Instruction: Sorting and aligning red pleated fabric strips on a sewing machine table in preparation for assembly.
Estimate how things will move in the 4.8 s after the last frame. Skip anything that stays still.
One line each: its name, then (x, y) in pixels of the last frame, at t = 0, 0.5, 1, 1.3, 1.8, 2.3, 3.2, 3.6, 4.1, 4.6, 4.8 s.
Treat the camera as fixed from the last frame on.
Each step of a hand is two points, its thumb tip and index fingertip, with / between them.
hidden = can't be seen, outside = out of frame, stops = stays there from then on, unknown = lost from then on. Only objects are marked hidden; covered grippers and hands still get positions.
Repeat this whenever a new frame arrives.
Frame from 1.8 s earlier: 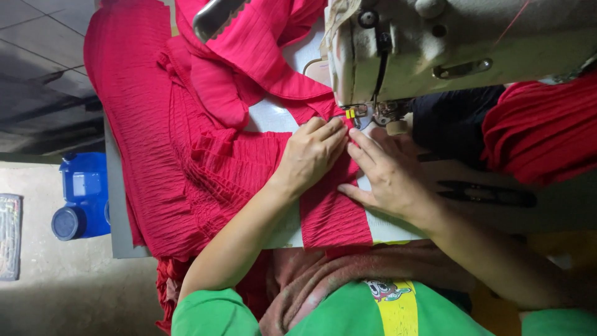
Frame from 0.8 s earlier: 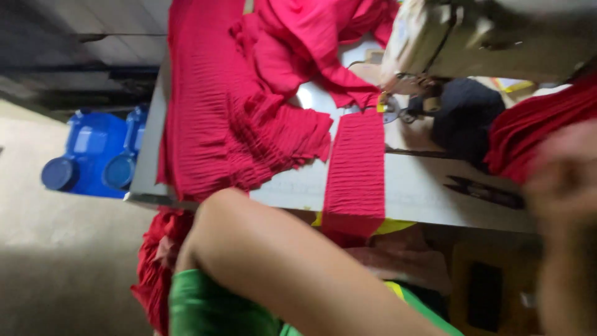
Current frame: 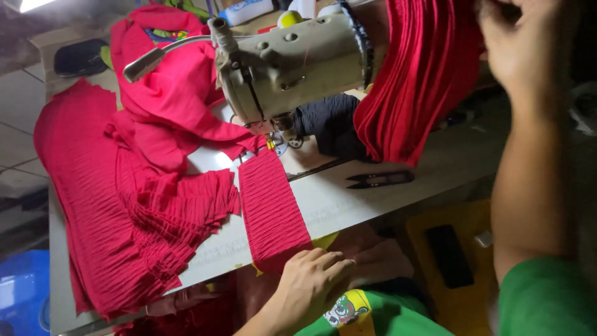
red pleated fabric strip: (274, 215) (274, 215) (280, 225) (273, 231) (271, 235) (283, 234) (281, 223) (278, 212) (272, 194) (273, 195) (274, 203)
left hand: (353, 277)/(354, 263) (364, 272)/(364, 264) (275, 227)/(298, 230) (279, 251)/(280, 244) (267, 196)/(272, 192) (272, 174)/(268, 171) (264, 145)/(251, 126) (261, 138)/(246, 117) (282, 197)/(279, 200) (273, 186)/(272, 169) (262, 162)/(261, 139)
right hand: (484, 1)/(483, 7) (513, 8)/(510, 14) (322, 282)/(337, 280) (302, 286)/(303, 271) (308, 281)/(337, 281) (299, 280)/(315, 287) (274, 188)/(268, 160) (273, 182)/(267, 154) (295, 225)/(294, 199) (285, 224)/(280, 195) (281, 209)/(276, 178)

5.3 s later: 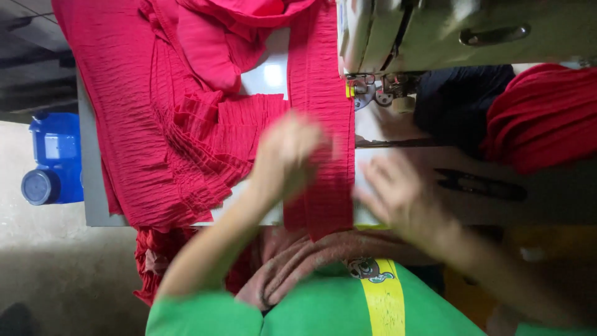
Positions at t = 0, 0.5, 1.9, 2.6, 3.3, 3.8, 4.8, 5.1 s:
red pleated fabric strip: (321, 117) (325, 133) (318, 182) (321, 192) (316, 232) (317, 187) (319, 121) (314, 94)
left hand: (328, 137)/(324, 127) (346, 193)/(341, 194) (332, 249)/(335, 244) (338, 271)/(342, 267) (342, 293)/(344, 286) (336, 277)/(335, 269) (336, 188)/(337, 182) (335, 152)/(330, 147)
right hand: (356, 186)/(357, 158) (351, 202)/(358, 171) (344, 259)/(336, 239) (346, 252)/(351, 250) (346, 286)/(339, 282) (334, 225)/(342, 188) (344, 217)/(346, 174) (341, 181)/(345, 137)

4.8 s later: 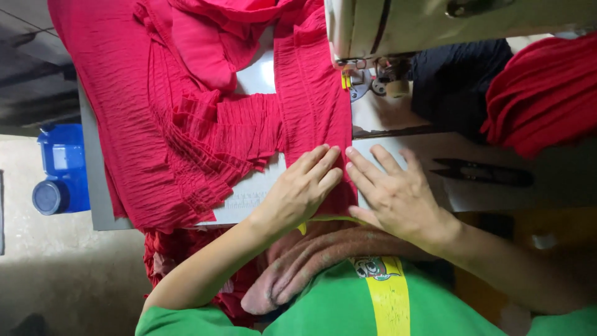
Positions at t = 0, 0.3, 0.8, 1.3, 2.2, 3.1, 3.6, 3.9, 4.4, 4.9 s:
red pleated fabric strip: (315, 107) (314, 87) (315, 94) (322, 107) (328, 97) (323, 108) stops
black thread snips: (483, 173) (483, 173) (483, 173) (483, 173) (483, 173) (483, 173) (483, 173) (483, 173) (483, 173) (466, 189)
thin red sewing thread: hidden hidden hidden hidden hidden hidden hidden (403, 199) (430, 246) hidden
left hand: (337, 178)/(338, 172) (335, 143)/(330, 138) (338, 173)/(327, 177) (322, 83)/(319, 60) (321, 80)/(319, 68) (346, 89)/(348, 98) (367, 109)/(359, 126) (398, 241)/(406, 224) (403, 277)/(401, 274) (412, 224)/(410, 217)
right hand: (348, 209)/(347, 164) (343, 172)/(344, 128) (345, 180)/(339, 164) (341, 177)/(338, 178) (342, 190)/(341, 184) (342, 194)/(347, 187) (381, 154)/(371, 144) (403, 182)/(387, 178) (442, 229)/(432, 215) (465, 206)/(460, 180)

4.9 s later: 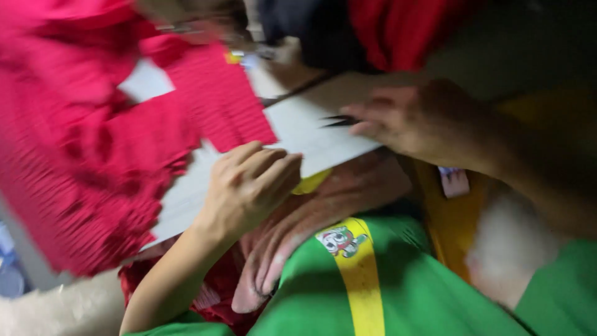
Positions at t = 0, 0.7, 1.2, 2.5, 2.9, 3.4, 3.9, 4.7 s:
black thread snips: (359, 119) (365, 146) (362, 140) (359, 60) (359, 60) (381, 79) (236, 70) (257, 82)
thin red sewing thread: hidden hidden hidden hidden hidden hidden (211, 67) (211, 38)
left hand: (302, 167)/(299, 160) (344, 150)/(344, 150) (339, 146)/(336, 145) (218, 54)/(215, 55) (227, 81)/(228, 81) (217, 77)/(217, 70) (218, 77)/(213, 73) (214, 49)/(213, 51)
right hand: (356, 133)/(345, 111) (390, 136)/(393, 151) (390, 136)/(388, 149) (276, 94)/(272, 87) (305, 120)/(313, 121) (398, 103)/(380, 94) (254, 86)/(258, 66) (282, 98)/(268, 86)

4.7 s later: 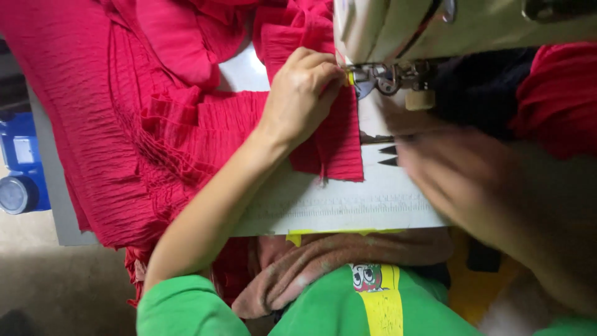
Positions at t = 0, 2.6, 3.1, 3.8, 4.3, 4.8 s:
thin red sewing thread: (343, 63) (348, 58) (352, 54) (350, 60) (348, 60) (349, 68)
right hand: (411, 166)/(403, 150) (435, 170)/(440, 164) (370, 77)/(348, 71) (352, 76)/(359, 68) (353, 73)/(359, 50) (350, 77)/(357, 63)

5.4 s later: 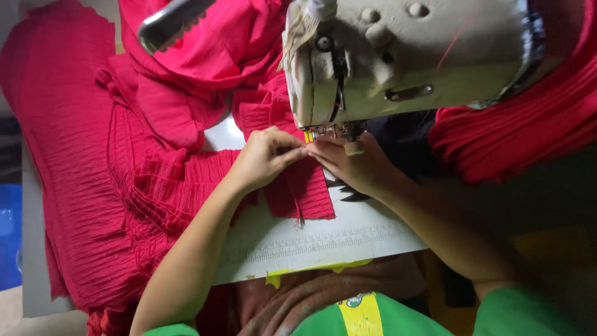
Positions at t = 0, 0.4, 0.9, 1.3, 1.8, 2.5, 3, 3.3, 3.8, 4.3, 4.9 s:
thin red sewing thread: (308, 147) (308, 144) (300, 129) (300, 129) (300, 129) (307, 141) (309, 145) (300, 131) stops
left hand: (306, 153)/(309, 150) (305, 146)/(306, 141) (298, 136)/(298, 134) (298, 134)/(298, 134) (299, 133)/(298, 133) (300, 144)/(303, 142) (303, 151)/(307, 145) (295, 138)/(301, 136) (298, 132)/(296, 131) stops
right hand: (315, 155)/(313, 149) (315, 146)/(313, 147) (317, 141)/(323, 139) (311, 137)/(320, 138) (311, 138)/(323, 141) (313, 144)/(318, 135) (327, 150)/(314, 143) (311, 135)/(321, 139) (312, 138)/(320, 133) (318, 143)/(319, 134) (319, 142)/(317, 133)

